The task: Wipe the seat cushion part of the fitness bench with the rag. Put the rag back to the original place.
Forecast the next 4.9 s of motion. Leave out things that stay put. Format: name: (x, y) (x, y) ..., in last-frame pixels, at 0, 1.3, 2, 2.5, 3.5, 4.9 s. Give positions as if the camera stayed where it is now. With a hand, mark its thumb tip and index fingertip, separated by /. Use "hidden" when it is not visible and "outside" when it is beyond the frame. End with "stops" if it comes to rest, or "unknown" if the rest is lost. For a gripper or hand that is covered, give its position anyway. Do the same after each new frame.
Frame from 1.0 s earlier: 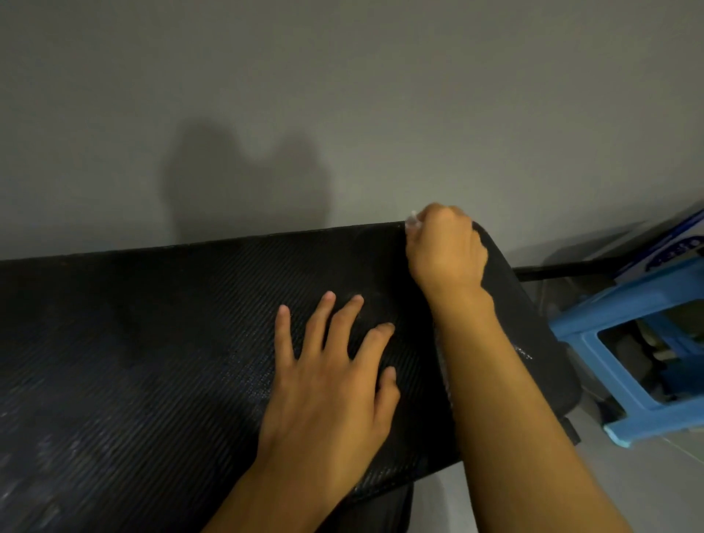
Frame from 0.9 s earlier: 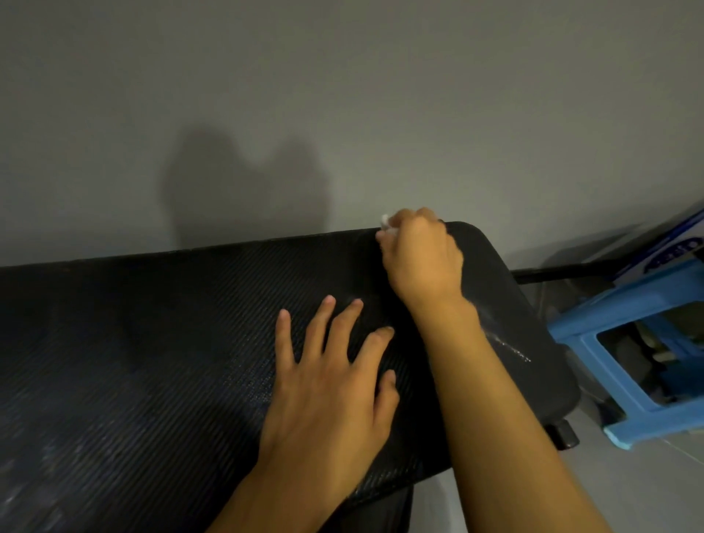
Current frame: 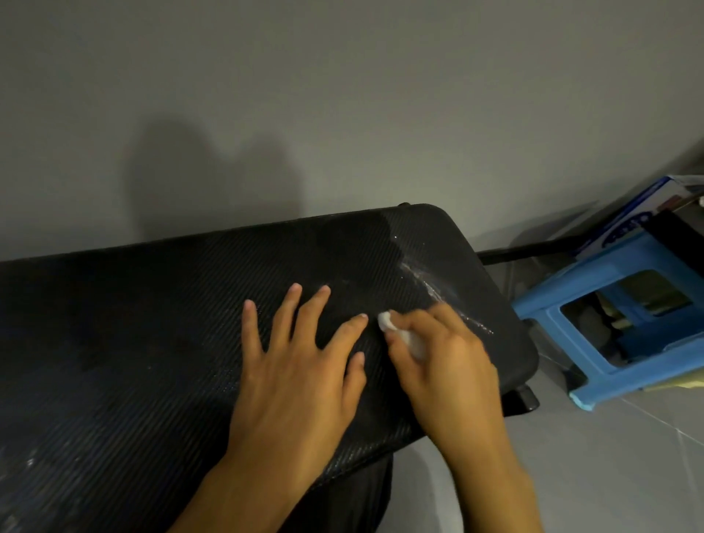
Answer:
small grayish-white rag: (400, 331) (453, 276) (433, 270) (423, 226) (390, 276) (542, 256)
left hand: (354, 359)/(352, 323) (396, 366)/(399, 336) (396, 365)/(399, 335) (397, 365)/(400, 334) (398, 365)/(400, 333) (453, 289)/(451, 274)
right hand: (387, 328)/(384, 317) (447, 270)/(451, 268) (422, 265)/(424, 262) (418, 220)/(424, 221) (380, 273)/(379, 265) (534, 231)/(525, 224)

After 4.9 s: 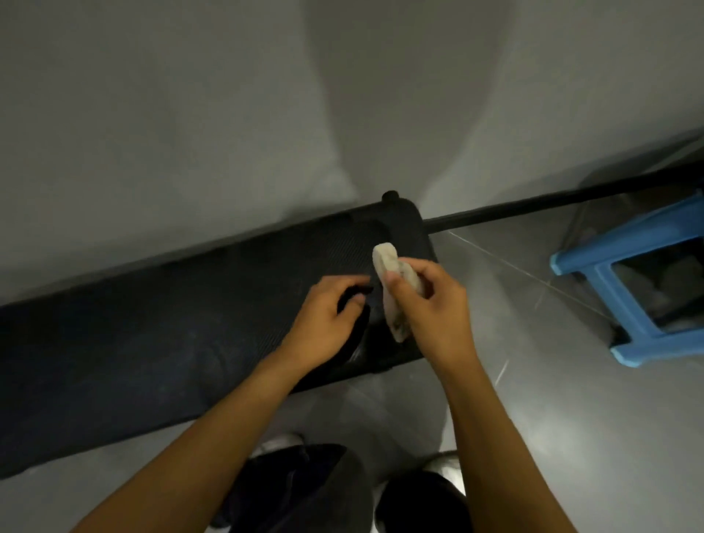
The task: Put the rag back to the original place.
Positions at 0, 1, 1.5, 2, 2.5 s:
small grayish-white rag: (395, 288) hidden hidden outside outside

